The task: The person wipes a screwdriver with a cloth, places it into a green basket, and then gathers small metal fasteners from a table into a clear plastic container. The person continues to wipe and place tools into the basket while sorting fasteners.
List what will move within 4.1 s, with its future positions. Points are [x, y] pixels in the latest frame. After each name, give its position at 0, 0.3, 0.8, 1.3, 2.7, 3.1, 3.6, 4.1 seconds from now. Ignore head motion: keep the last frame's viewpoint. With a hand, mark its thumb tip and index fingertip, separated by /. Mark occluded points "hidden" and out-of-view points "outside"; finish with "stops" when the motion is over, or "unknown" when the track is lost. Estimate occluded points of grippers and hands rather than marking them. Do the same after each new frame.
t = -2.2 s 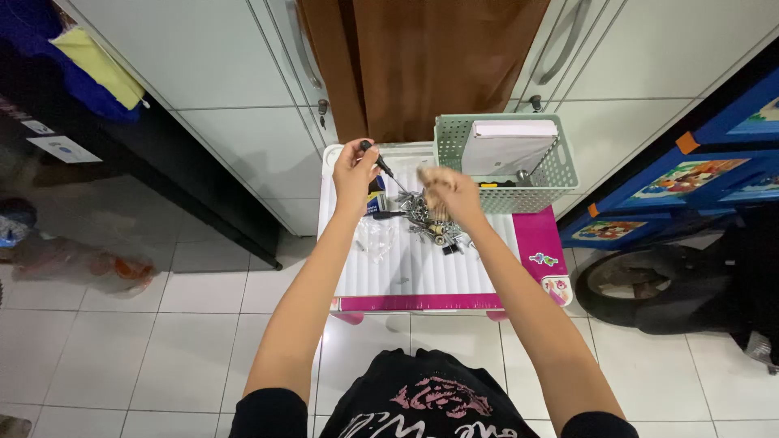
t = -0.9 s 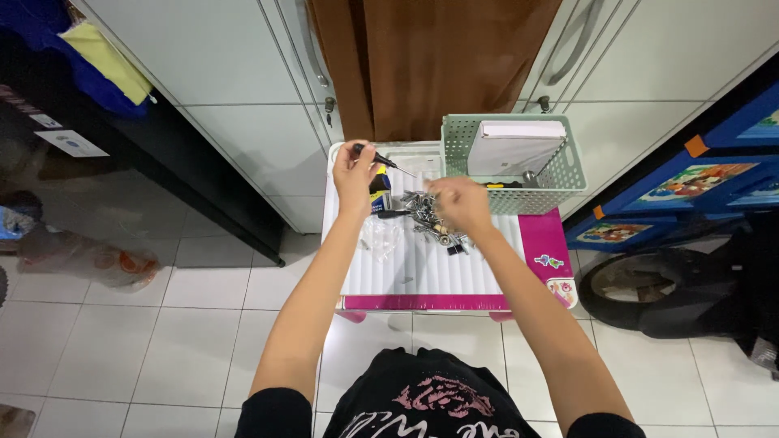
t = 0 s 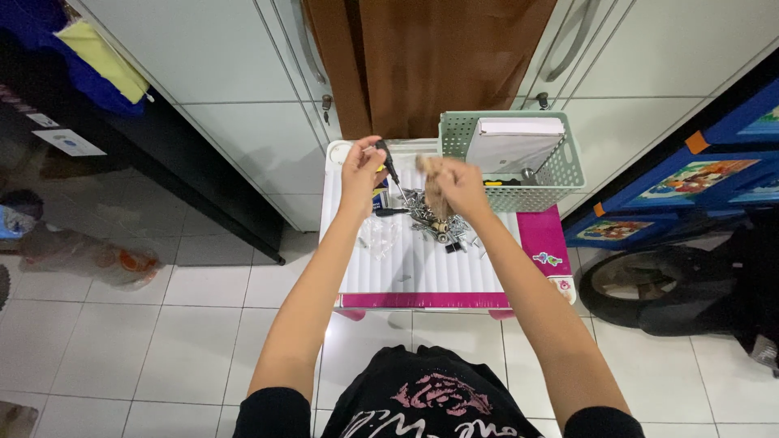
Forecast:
black-handled screwdriver: [389, 168] [405, 173] [395, 166] [400, 157] [390, 152] [396, 167] [394, 162] [402, 170]
beige checkered cloth: [433, 189] [405, 159] [428, 211] [411, 171] [407, 169] [431, 187] [406, 185] [421, 170]
left hand: [384, 152]/[379, 139] [403, 156]/[401, 146] [387, 151]/[386, 137] [401, 156]/[398, 145] [398, 152]/[391, 150] [382, 152]/[373, 152] [386, 152]/[378, 155] [395, 155]/[390, 151]
right hand: [436, 177]/[426, 170] [413, 167]/[397, 142] [425, 202]/[408, 192] [416, 180]/[403, 158] [415, 179]/[401, 156] [439, 186]/[424, 177] [421, 194]/[403, 177] [427, 166]/[409, 142]

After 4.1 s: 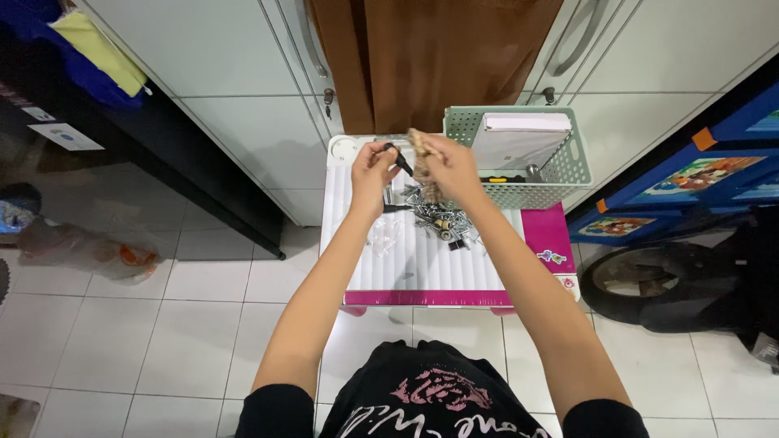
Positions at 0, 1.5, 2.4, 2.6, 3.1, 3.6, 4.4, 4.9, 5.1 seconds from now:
black-handled screwdriver: [403, 164] [410, 158] [458, 179] [464, 183] [474, 183] [479, 185] [488, 190] [489, 186] [491, 181]
beige checkered cloth: [422, 164] [452, 203] [504, 227] [506, 234] [508, 243] [511, 250] stops
left hand: [396, 150]/[391, 146] [397, 141]/[393, 133] [445, 158]/[444, 152] [452, 164]/[450, 158] [463, 165]/[461, 158] [472, 166]/[468, 158] [488, 166]/[485, 157] [490, 161]/[483, 150] [490, 159]/[485, 151]
right hand: [428, 161]/[410, 137] [456, 202]/[439, 188] [506, 221]/[500, 208] [504, 227]/[500, 215] [502, 242]/[502, 227] [507, 206]/[511, 202] [488, 176]/[493, 153] [489, 174]/[494, 149] [492, 169]/[494, 143]

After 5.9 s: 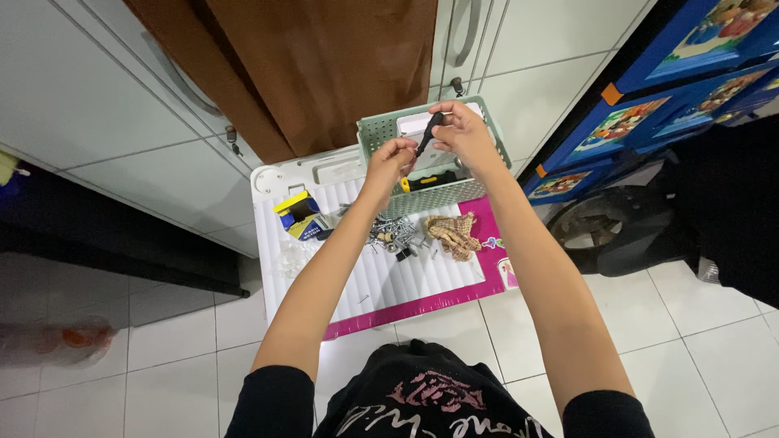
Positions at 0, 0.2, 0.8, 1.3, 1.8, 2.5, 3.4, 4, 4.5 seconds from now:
black-handled screwdriver: [425, 140] [431, 136] [441, 134] [443, 143] [443, 154] [441, 163] stops
left hand: [413, 152]/[416, 144] [413, 152]/[418, 145] [412, 147]/[417, 141] [417, 150]/[422, 150] [418, 163]/[422, 161] [422, 169]/[424, 162] [420, 174]/[423, 165] stops
right hand: [433, 129]/[431, 110] [445, 125]/[444, 106] [460, 132]/[457, 118] [460, 143]/[455, 138] [461, 148]/[456, 151] [460, 156]/[452, 162] [460, 164]/[454, 162] stops

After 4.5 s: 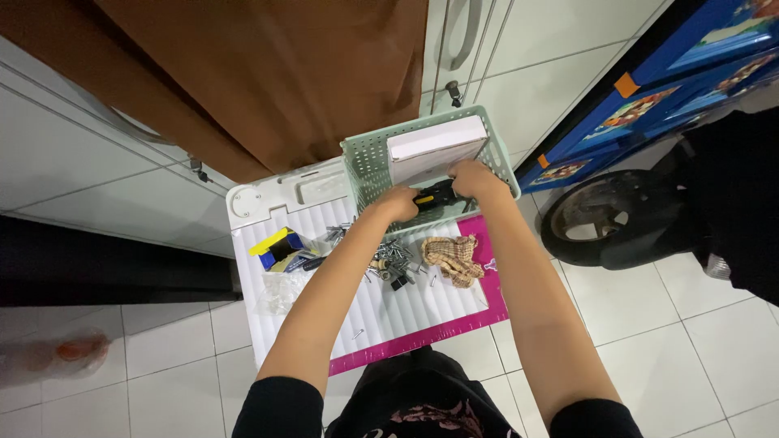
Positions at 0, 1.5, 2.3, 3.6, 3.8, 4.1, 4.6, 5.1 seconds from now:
black-handled screwdriver: [438, 186] [424, 176] stops
left hand: [412, 207]/[416, 195] [408, 196]/[409, 182] [394, 203]/[395, 179] [322, 235]/[317, 202] [311, 237]/[304, 205] [303, 246]/[297, 216] [292, 262]/[286, 233] [289, 273]/[287, 249]
right hand: [459, 180]/[451, 174] [456, 171]/[449, 165] [435, 175]/[424, 159] [360, 204]/[348, 186] [349, 210]/[336, 194] [341, 218]/[326, 205] [329, 236]/[315, 225] [323, 248]/[311, 239]

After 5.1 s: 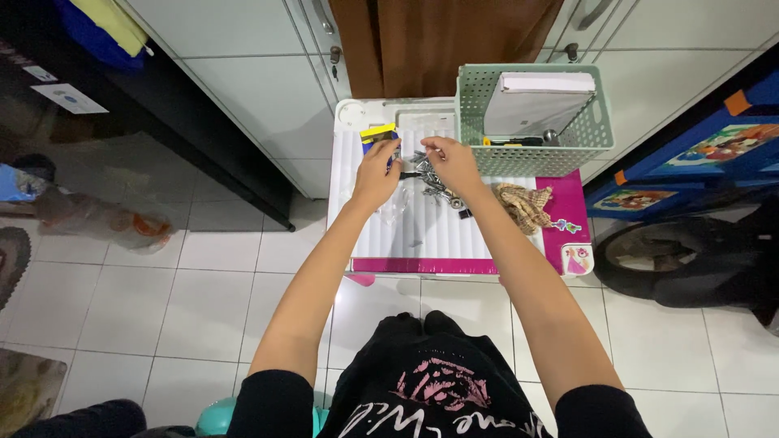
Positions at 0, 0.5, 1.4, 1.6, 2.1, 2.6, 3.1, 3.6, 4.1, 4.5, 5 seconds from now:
black screwdriver with textured grip: [410, 175] [410, 175] [391, 174] [387, 173] [387, 173] [387, 178] [394, 168] [412, 156] [423, 146] [434, 148] [451, 147]
left hand: [397, 160]/[402, 140] [388, 174]/[392, 158] [380, 179]/[385, 164] [378, 179]/[383, 163] [371, 183]/[379, 165] [372, 184]/[379, 167] [379, 183]/[385, 170] [394, 177]/[396, 162] [407, 169]/[413, 157] [421, 170]/[427, 165] [435, 168]/[442, 165]
right hand: [429, 152]/[421, 142] [417, 167]/[411, 161] [404, 174]/[398, 171] [399, 176]/[393, 172] [396, 178]/[391, 169] [395, 183]/[391, 173] [399, 174]/[396, 162] [413, 162]/[413, 148] [431, 145]/[434, 125] [445, 143]/[449, 126] [488, 147]/[484, 135]

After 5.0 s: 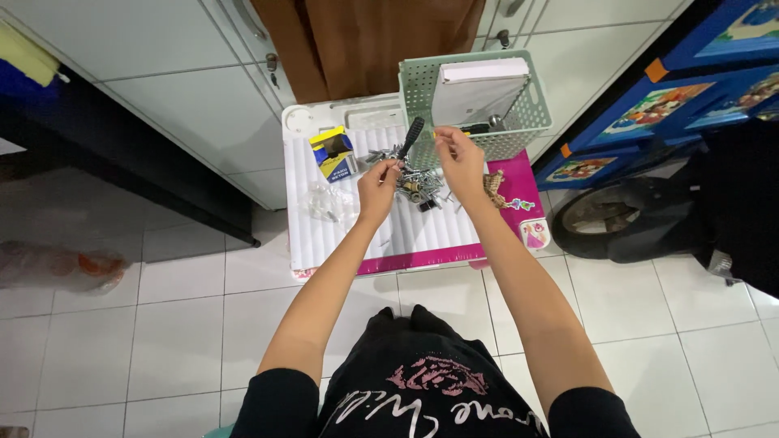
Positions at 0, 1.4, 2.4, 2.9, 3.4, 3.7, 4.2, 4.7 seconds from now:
beige checkered cloth: [494, 189] [477, 189] [438, 143] [407, 129] [436, 122] [412, 128] [441, 113] [398, 159]
black screwdriver with textured grip: [407, 145] [417, 140] [408, 136] [396, 143] [398, 136] [398, 140] [404, 135] [394, 122]
left hand: [395, 168]/[401, 164] [405, 167]/[416, 168] [394, 166]/[406, 168] [385, 168]/[396, 170] [384, 164]/[394, 168] [388, 163]/[397, 167] [391, 162]/[398, 168] [384, 155]/[389, 161]
right hand: [442, 141]/[437, 129] [482, 195]/[467, 179] [449, 121]/[442, 110] [407, 128]/[402, 110] [447, 97]/[443, 86] [414, 127]/[409, 111] [449, 94]/[447, 87] [394, 154]/[386, 143]

